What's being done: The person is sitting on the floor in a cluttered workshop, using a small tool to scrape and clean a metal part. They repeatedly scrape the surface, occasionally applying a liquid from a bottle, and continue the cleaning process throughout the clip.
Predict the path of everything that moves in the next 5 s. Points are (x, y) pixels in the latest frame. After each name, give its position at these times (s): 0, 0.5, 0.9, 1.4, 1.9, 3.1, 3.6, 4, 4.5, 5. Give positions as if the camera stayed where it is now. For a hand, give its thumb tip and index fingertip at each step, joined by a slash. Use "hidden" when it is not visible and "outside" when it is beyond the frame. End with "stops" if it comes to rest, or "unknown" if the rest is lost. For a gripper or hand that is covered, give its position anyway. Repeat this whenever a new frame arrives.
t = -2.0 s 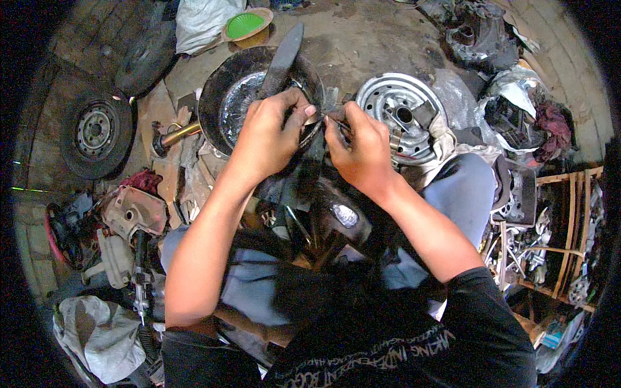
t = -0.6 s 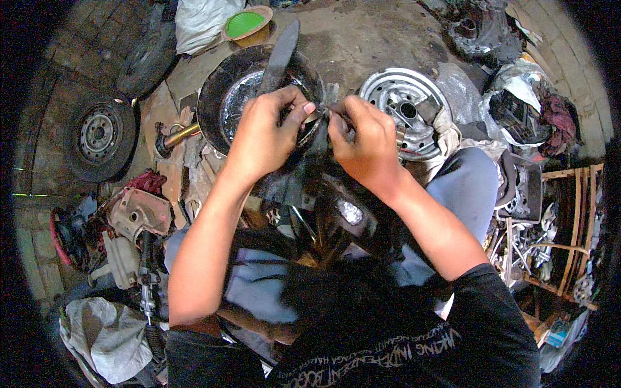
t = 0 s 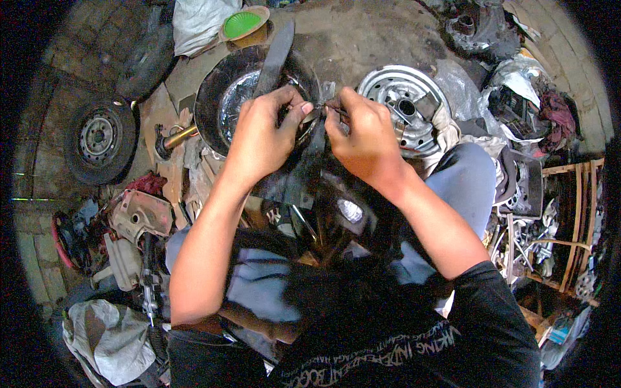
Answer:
small thin metal scraping tool: (337, 113) (337, 119) (334, 122) (363, 95) (356, 98) (341, 110) (344, 113) (348, 122) (334, 130) (337, 121)
left hand: (308, 107)/(299, 112) (306, 106)/(298, 111) (303, 105)/(295, 112) (311, 111)/(302, 115) (314, 106)/(305, 112) (320, 110)/(308, 104) (321, 111)/(309, 102) (321, 110)/(309, 104) (319, 108)/(309, 103) (314, 106)/(310, 106)
right hand: (330, 114)/(339, 108) (327, 115)/(335, 115) (325, 115)/(332, 114) (353, 96)/(352, 88) (341, 99)/(344, 97) (333, 111)/(343, 114) (336, 121)/(348, 109) (345, 127)/(348, 114) (334, 133)/(339, 132) (334, 122)/(344, 124)

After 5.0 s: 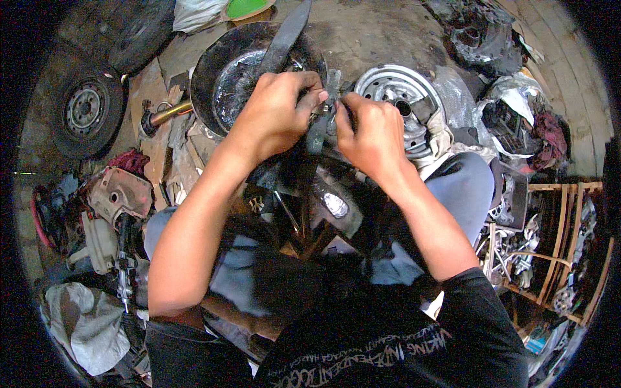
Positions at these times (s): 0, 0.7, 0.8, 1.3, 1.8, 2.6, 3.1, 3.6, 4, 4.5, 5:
small curved metal bearing shell: (319, 109) (322, 108) (324, 106) (323, 105) (324, 105) (315, 90) (310, 73) (326, 77) (320, 80) (322, 80) (313, 84)
small thin metal scraping tool: (342, 110) (341, 118) (343, 114) (352, 105) (345, 107) (376, 84) (385, 81) (374, 86) (346, 101) stops
left hand: (322, 90)/(317, 90) (334, 98)/(319, 89) (334, 94)/(319, 86) (333, 94)/(318, 87) (334, 94)/(320, 89) (311, 77)/(305, 90) (317, 79)/(315, 83) (330, 94)/(329, 75) (321, 99)/(319, 78) (319, 102)/(321, 81) (303, 83)/(305, 85)
right hand: (339, 110)/(347, 114) (337, 120)/(347, 122) (338, 116)/(348, 118) (345, 104)/(355, 106) (339, 107)/(351, 109) (368, 82)/(373, 91) (376, 78)/(384, 75) (365, 84)/(374, 77) (337, 101)/(350, 97) (339, 95)/(350, 90) (340, 96)/(348, 93)

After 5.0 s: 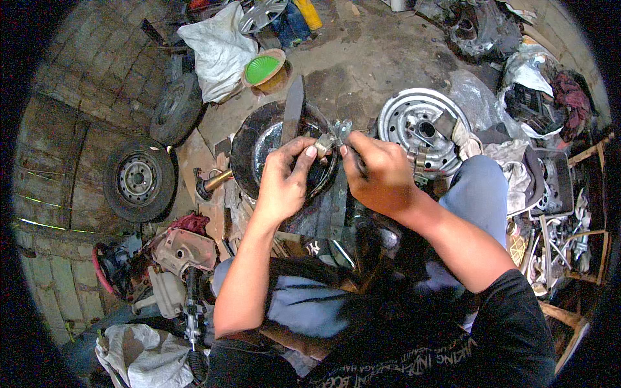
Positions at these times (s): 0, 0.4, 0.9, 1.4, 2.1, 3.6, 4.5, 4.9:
small curved metal bearing shell: (323, 146) (328, 150) (325, 148) (330, 158) stops
small thin metal scraping tool: (353, 155) (345, 167) (347, 169) (358, 156) (356, 161) (352, 173) (350, 175) (351, 162)
left hand: (314, 149)/(318, 149) (320, 152)/(320, 152) (317, 148)/(318, 145) (331, 166)/(331, 159) (333, 169)/(327, 151) (325, 169)/(320, 160) stops
right hand: (346, 151)/(351, 147) (337, 167)/(340, 159) (339, 165)/(345, 164) (351, 149)/(359, 152) (350, 157)/(357, 156) (341, 166)/(344, 173) (343, 168)/(345, 172) (344, 159)/(348, 162)

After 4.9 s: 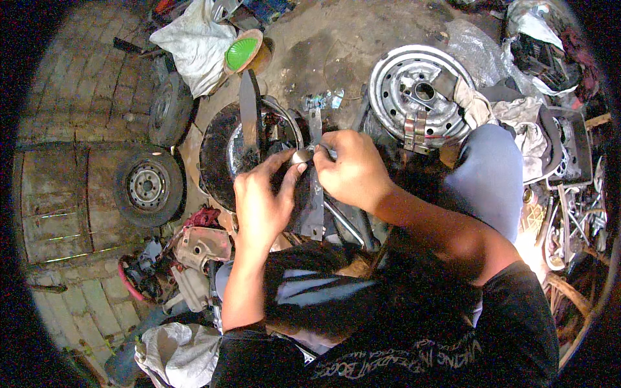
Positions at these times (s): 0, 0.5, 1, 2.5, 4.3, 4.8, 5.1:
small thin metal scraping tool: (326, 152) (321, 153) (325, 153) (327, 135) (317, 161) (320, 145) (337, 129)
left hand: (296, 168)/(289, 155) (298, 168)/(292, 155) (298, 168)/(290, 156) (287, 170)/(287, 151) (294, 169)/(294, 150) (282, 171)/(277, 166) (281, 164)/(279, 156)
right hand: (317, 150)/(324, 151) (307, 157)/(316, 157) (311, 152)/(319, 155) (330, 143)/(329, 131) (316, 173)/(323, 166) (315, 155)/(317, 133) (323, 130)/(329, 123)

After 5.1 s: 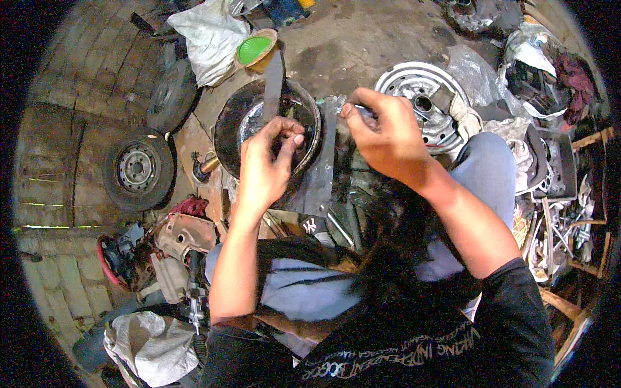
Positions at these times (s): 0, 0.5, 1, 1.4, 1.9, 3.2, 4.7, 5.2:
small thin metal scraping tool: (358, 110) (368, 105) (345, 118) (330, 122) (342, 128) hidden (340, 140) (340, 145)
left hand: (299, 139)/(297, 131) (300, 167)/(302, 144) (271, 132)/(269, 119) (304, 142)/(303, 123) (307, 149)/(302, 135) (245, 114)/(235, 87) (312, 144)/(307, 133) (315, 141)/(310, 131)
right hand: (347, 108)/(351, 105) (354, 102)/(361, 100) (325, 126)/(334, 120) (317, 135)/(323, 133) (338, 128)/(344, 123) (320, 107)/(318, 98) (339, 145)/(346, 137) (339, 147)/(340, 141)

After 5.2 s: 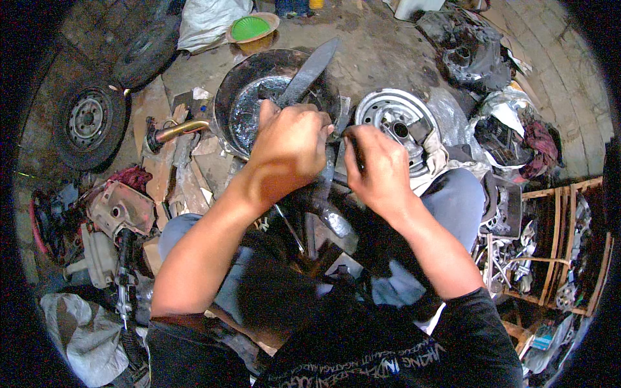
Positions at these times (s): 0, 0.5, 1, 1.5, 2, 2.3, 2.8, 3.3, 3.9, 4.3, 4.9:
small curved metal bearing shell: (333, 136) (334, 133) (332, 139) (333, 138) (344, 115) (339, 124) (345, 124) (336, 127) (339, 125) (341, 124) (346, 125)
small thin metal scraping tool: (352, 145) (361, 132) (351, 153) (354, 151) (401, 115) (396, 129) (382, 141) (365, 148) (367, 146) (378, 142) (378, 142)
left hand: (327, 133)/(324, 122) (327, 132)/(322, 128) (327, 133)/(321, 126) (328, 129)/(322, 124) (334, 112)/(332, 110) (332, 117)/(328, 113) (339, 120)/(338, 121) (332, 118)/(328, 118) (335, 119)/(335, 118) (334, 117)/(334, 118) (341, 126)/(341, 116)
right hand: (350, 146)/(354, 140) (356, 131)/(362, 129) (347, 147)/(352, 143) (351, 145)/(355, 140) (401, 121)/(406, 106) (387, 129)/(396, 115) (370, 135)/(379, 129) (355, 146)/(366, 140) (361, 143)/(370, 140) (362, 142)/(370, 135) (363, 139)/(374, 134)

